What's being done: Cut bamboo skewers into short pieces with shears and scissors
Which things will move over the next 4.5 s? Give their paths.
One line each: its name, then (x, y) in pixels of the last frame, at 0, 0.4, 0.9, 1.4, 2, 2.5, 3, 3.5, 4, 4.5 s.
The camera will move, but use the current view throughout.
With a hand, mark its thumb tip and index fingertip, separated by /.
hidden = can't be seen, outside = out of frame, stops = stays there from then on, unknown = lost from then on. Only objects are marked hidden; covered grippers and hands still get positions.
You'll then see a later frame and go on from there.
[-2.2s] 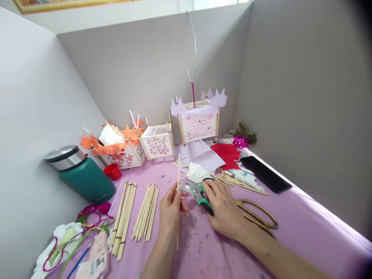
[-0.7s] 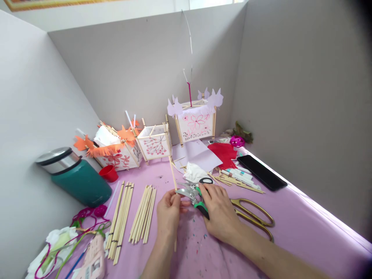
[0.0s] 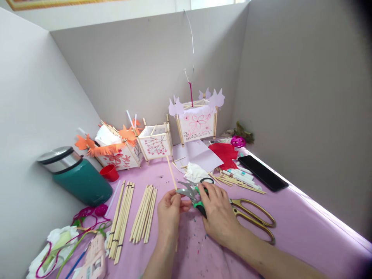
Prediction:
green-handled pruning shears: (196, 198) (196, 194) (199, 192) (197, 195) (197, 194) (198, 193) (196, 194) (198, 192) (201, 186) (201, 187)
bamboo skewer: (174, 183) (172, 183) (172, 181) (174, 178) (173, 179) (175, 180) (174, 180) (177, 180) (186, 185) (185, 186)
left hand: (184, 192)/(181, 191) (182, 190)/(179, 189) (181, 188)/(179, 187) (179, 189)/(177, 185) (180, 190)/(179, 188) (184, 192)/(185, 192) (182, 192)/(183, 190) (184, 192)/(185, 190) (190, 197)/(190, 194) (190, 198)/(187, 190)
right hand: (206, 211)/(198, 186) (194, 207)/(201, 212) (194, 204)/(198, 211) (192, 207)/(195, 212) (191, 206)/(199, 213) (192, 205)/(200, 212) (191, 207)/(201, 214) (192, 204)/(200, 212) (196, 195)/(200, 204) (195, 195)/(201, 205)

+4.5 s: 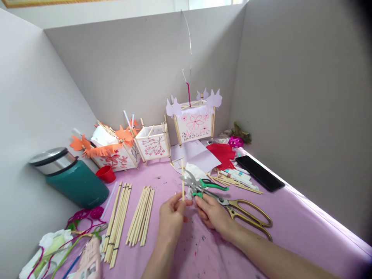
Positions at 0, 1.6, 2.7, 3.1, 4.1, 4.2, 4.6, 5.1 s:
bamboo skewer: (183, 187) (179, 191) (188, 193) (183, 194) (190, 204) (188, 202) (189, 202) (181, 192)
left hand: (188, 199)/(185, 191) (186, 196)/(183, 191) (192, 204)/(191, 191) (187, 199)/(183, 187) (195, 203)/(191, 190) (194, 201)/(190, 190) (193, 203)/(190, 191) (187, 197)/(183, 187)
right hand: (193, 197)/(198, 206) (189, 204)/(195, 212) (194, 194)/(199, 204) (192, 198)/(196, 209) (198, 191)/(201, 202) (197, 193)/(200, 204) (199, 190)/(201, 201) (193, 195)/(200, 203)

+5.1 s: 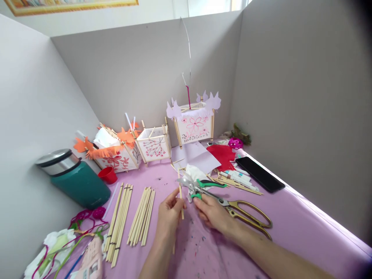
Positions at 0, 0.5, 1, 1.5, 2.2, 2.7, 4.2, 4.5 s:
green-handled pruning shears: (198, 190) (199, 188) (196, 192) (194, 195) (204, 181) (206, 180) (192, 197) (193, 195)
bamboo skewer: (181, 193) (183, 193) (178, 191) (176, 190) (187, 195) (180, 189) (173, 182) (173, 184)
left hand: (186, 198)/(182, 188) (187, 196)/(183, 187) (184, 196)/(181, 186) (181, 195)/(177, 186) (189, 199)/(187, 188) (186, 194)/(184, 190) (179, 192)/(178, 199) (182, 194)/(181, 199)
right hand: (192, 195)/(199, 203) (194, 195)/(199, 205) (193, 199)/(198, 208) (190, 204)/(196, 213) (200, 186)/(202, 197) (201, 184)/(203, 195) (188, 205)/(193, 219) (188, 203)/(193, 217)

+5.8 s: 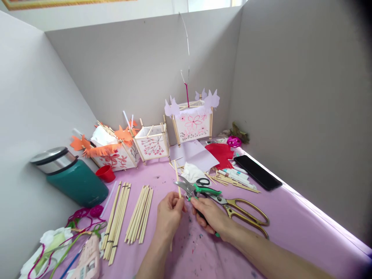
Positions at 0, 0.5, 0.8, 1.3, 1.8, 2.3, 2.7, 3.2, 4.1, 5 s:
green-handled pruning shears: (194, 191) (192, 193) (193, 191) (194, 190) (192, 192) (193, 192) (205, 180) (206, 179) (195, 191) (198, 186)
bamboo skewer: hidden (174, 186) (177, 187) (181, 186) (177, 187) (176, 187) (190, 194) (196, 198) (171, 181) (181, 185)
right hand: (190, 198)/(193, 212) (188, 199)/(192, 214) (191, 199)/(193, 212) (191, 194)/(194, 208) (188, 199)/(193, 213) (189, 200)/(193, 215) (201, 181)/(203, 194) (196, 187)/(202, 194) (191, 197)/(196, 212) (194, 191)/(198, 205)

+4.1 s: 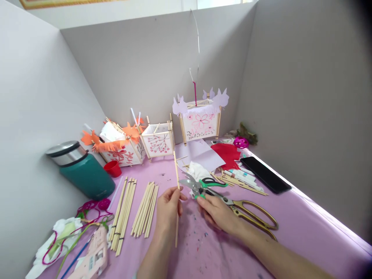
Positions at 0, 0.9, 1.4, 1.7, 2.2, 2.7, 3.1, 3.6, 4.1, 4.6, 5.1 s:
green-handled pruning shears: (201, 189) (204, 185) (198, 191) (200, 189) (202, 187) (214, 175) (202, 184) (201, 186) (206, 186) (209, 187) (224, 178)
bamboo skewer: (177, 178) (187, 182) (180, 180) (186, 184) (188, 187) (206, 198) (200, 214) (190, 212) (191, 216) (195, 220) (187, 215)
left hand: (182, 187)/(183, 190) (192, 192)/(192, 195) (185, 191)/(184, 194) (192, 192)/(191, 199) (193, 196)/(192, 200) (209, 213)/(206, 215) (197, 191)/(198, 191) (187, 188)/(189, 193) (189, 190)/(191, 200) (193, 193)/(196, 202) (189, 189)/(192, 198)
right hand: (197, 196)/(201, 210) (200, 189)/(203, 203) (193, 199)/(200, 215) (197, 194)/(200, 208) (198, 191)/(201, 206) (204, 181)/(209, 189) (193, 200)/(197, 202) (196, 198)/(205, 203) (204, 193)/(213, 208) (206, 208)/(196, 188) (219, 196)/(210, 177)

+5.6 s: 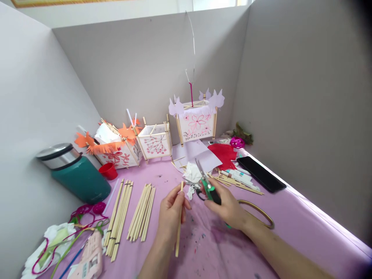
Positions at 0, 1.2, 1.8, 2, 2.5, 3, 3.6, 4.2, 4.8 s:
green-handled pruning shears: (208, 184) (197, 197) (196, 196) (196, 195) (195, 196) (196, 195) (198, 192) (196, 195) (195, 195)
right hand: (205, 201)/(200, 186) (204, 209)/(199, 193) (202, 208)/(200, 196) (201, 207)/(199, 194) (199, 206)/(196, 191) (202, 208)/(199, 194) (202, 201)/(199, 188) (201, 206)/(198, 190) (201, 207)/(197, 188)

